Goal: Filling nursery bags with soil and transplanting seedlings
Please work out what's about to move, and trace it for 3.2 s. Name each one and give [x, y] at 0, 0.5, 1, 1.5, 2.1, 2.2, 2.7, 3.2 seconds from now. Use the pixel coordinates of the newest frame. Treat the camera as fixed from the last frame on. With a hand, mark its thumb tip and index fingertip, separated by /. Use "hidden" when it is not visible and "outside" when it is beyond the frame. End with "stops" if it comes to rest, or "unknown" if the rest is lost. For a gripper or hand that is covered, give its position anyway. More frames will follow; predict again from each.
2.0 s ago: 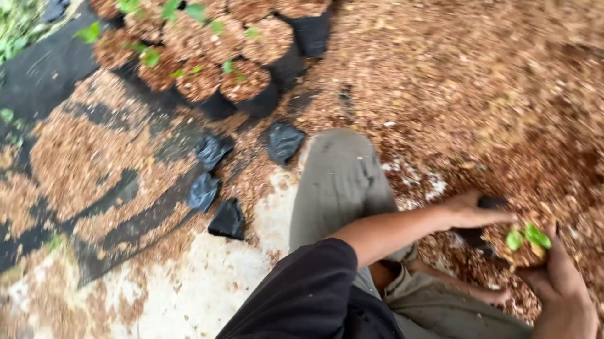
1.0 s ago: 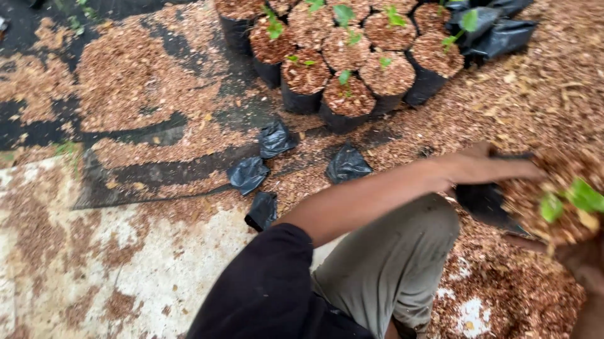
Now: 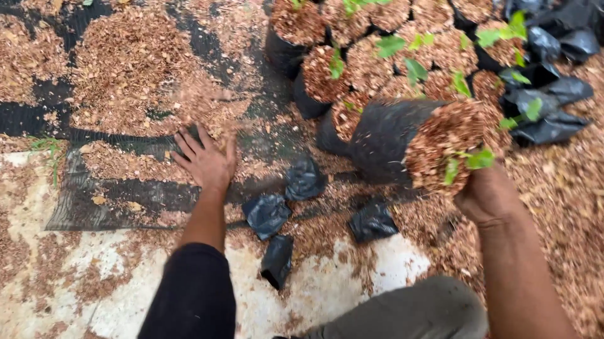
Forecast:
filled black nursery bag with seedling: [425, 146] outside outside outside outside outside outside outside
right hand: [448, 160]/[440, 152] outside outside outside [241, 17]/outside [248, 7]/outside [241, 19]/outside [239, 12]/outside

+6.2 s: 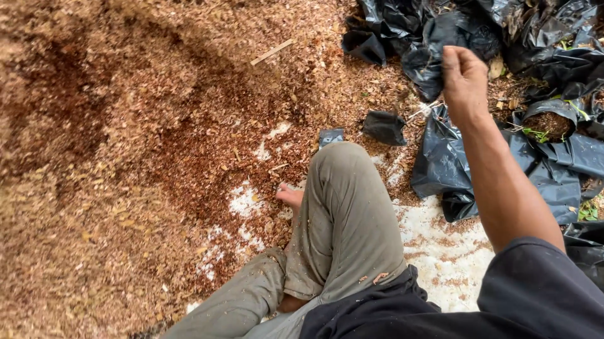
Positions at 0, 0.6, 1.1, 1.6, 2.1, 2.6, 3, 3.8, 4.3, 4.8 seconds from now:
crumpled black plastic nursery bag: [444, 52] [221, 180] [216, 180] [208, 194] [223, 196] [199, 222] [202, 211] [198, 209] [210, 184] [246, 187]
right hand: [445, 55]/[438, 61] [229, 177]/[225, 175] [244, 131]/[240, 132] [218, 181]/[207, 156] [236, 146]/[235, 148] [229, 191]/[217, 183] [233, 167]/[229, 167] [222, 179]/[217, 145] [242, 156]/[237, 143] [256, 174]/[244, 152]

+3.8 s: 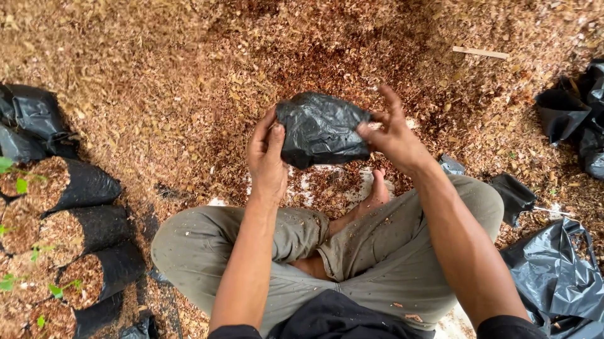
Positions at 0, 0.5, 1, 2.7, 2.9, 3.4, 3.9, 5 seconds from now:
crumpled black plastic nursery bag: [321, 130] [342, 117] [356, 143] hidden hidden hidden hidden hidden
black plastic nursery bag: hidden hidden hidden outside outside [350, 172] [328, 165] [337, 156]
left hand: [276, 125]/[274, 110] [313, 155]/[292, 119] [353, 175]/[333, 147] [230, 135]/[221, 74] [271, 187]/[262, 145] [319, 177]/[320, 179] [320, 174]/[327, 171] [316, 180]/[314, 173]
right hand: [362, 122]/[377, 89] [383, 116]/[385, 101] [375, 140]/[383, 113] outside outside [339, 164]/[359, 171] [317, 167]/[321, 165] [314, 176]/[310, 168]

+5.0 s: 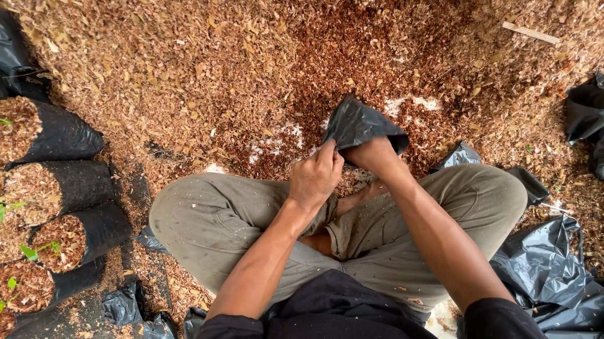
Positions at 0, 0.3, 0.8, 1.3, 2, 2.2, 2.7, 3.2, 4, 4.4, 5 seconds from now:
black plastic nursery bag: [363, 129] [357, 131] [333, 143] [225, 102] [255, 101] [295, 111] [327, 129] [319, 116] [334, 128] [328, 123] [348, 119]
left hand: [336, 153]/[334, 145] [337, 154]/[336, 149] [308, 139]/[308, 136] [192, 118]/[188, 105] [215, 110]/[217, 105] [258, 112]/[251, 103] [305, 144]/[288, 121] [347, 134]/[349, 130] [330, 112]/[331, 125] [323, 107]/[327, 124] [321, 118]/[319, 115]
right hand: [336, 148]/[331, 140] [332, 152]/[325, 141] [338, 192]/[331, 185] [342, 84]/[338, 66] [342, 78]/[332, 52] [311, 155]/[300, 156] [396, 26]/[394, 4] [365, 81]/[359, 44] [333, 111]/[342, 87] [336, 147]/[324, 107] [399, 71]/[397, 63]

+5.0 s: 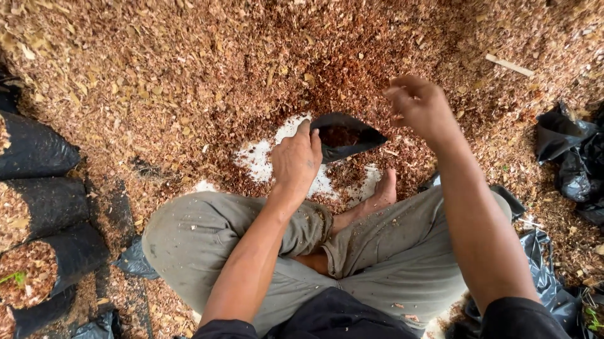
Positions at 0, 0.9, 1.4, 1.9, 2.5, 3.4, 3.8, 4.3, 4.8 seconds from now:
black plastic nursery bag: [343, 137] [354, 133] [342, 135] [346, 131] [355, 133] [347, 137] [352, 136] [337, 147] [355, 140]
left hand: [318, 135]/[314, 131] [342, 119]/[337, 104] [330, 165]/[336, 158] [330, 164]/[333, 157] [345, 166]/[335, 161] [337, 131]/[333, 130] [334, 125]/[331, 126] [337, 128]/[333, 126] [337, 138]/[327, 121]
right hand: [394, 93]/[391, 84] [393, 44]/[392, 58] [411, 93]/[389, 83] [364, 123]/[352, 107] [414, 74]/[413, 84] [368, 39]/[344, 42] [404, 41]/[380, 43] [413, 110]/[390, 94] [372, 140]/[386, 127]

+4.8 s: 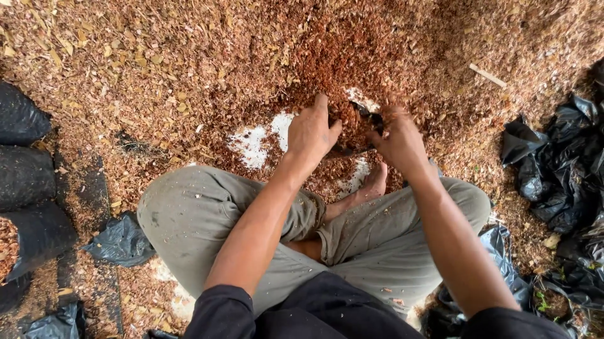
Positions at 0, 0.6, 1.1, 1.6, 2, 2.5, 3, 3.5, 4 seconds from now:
black plastic nursery bag: [355, 130] [353, 130] [348, 134] [351, 127] [353, 136] [352, 139] [377, 98] [363, 91] [358, 111]
left hand: [338, 128]/[328, 111] [332, 133]/[325, 116] [333, 140]/[326, 116] [333, 124]/[330, 132] [346, 121]/[348, 108] [360, 111]/[368, 108] [348, 116]/[344, 110] [355, 76]/[354, 76] [333, 111]/[334, 112]
right hand: [368, 134]/[381, 122] [334, 185]/[338, 151] [344, 188]/[359, 178] [323, 178]/[328, 150] [337, 193]/[343, 141] [361, 178]/[369, 140] [396, 135]/[380, 126] [362, 109]/[360, 115] [407, 67]/[402, 58]

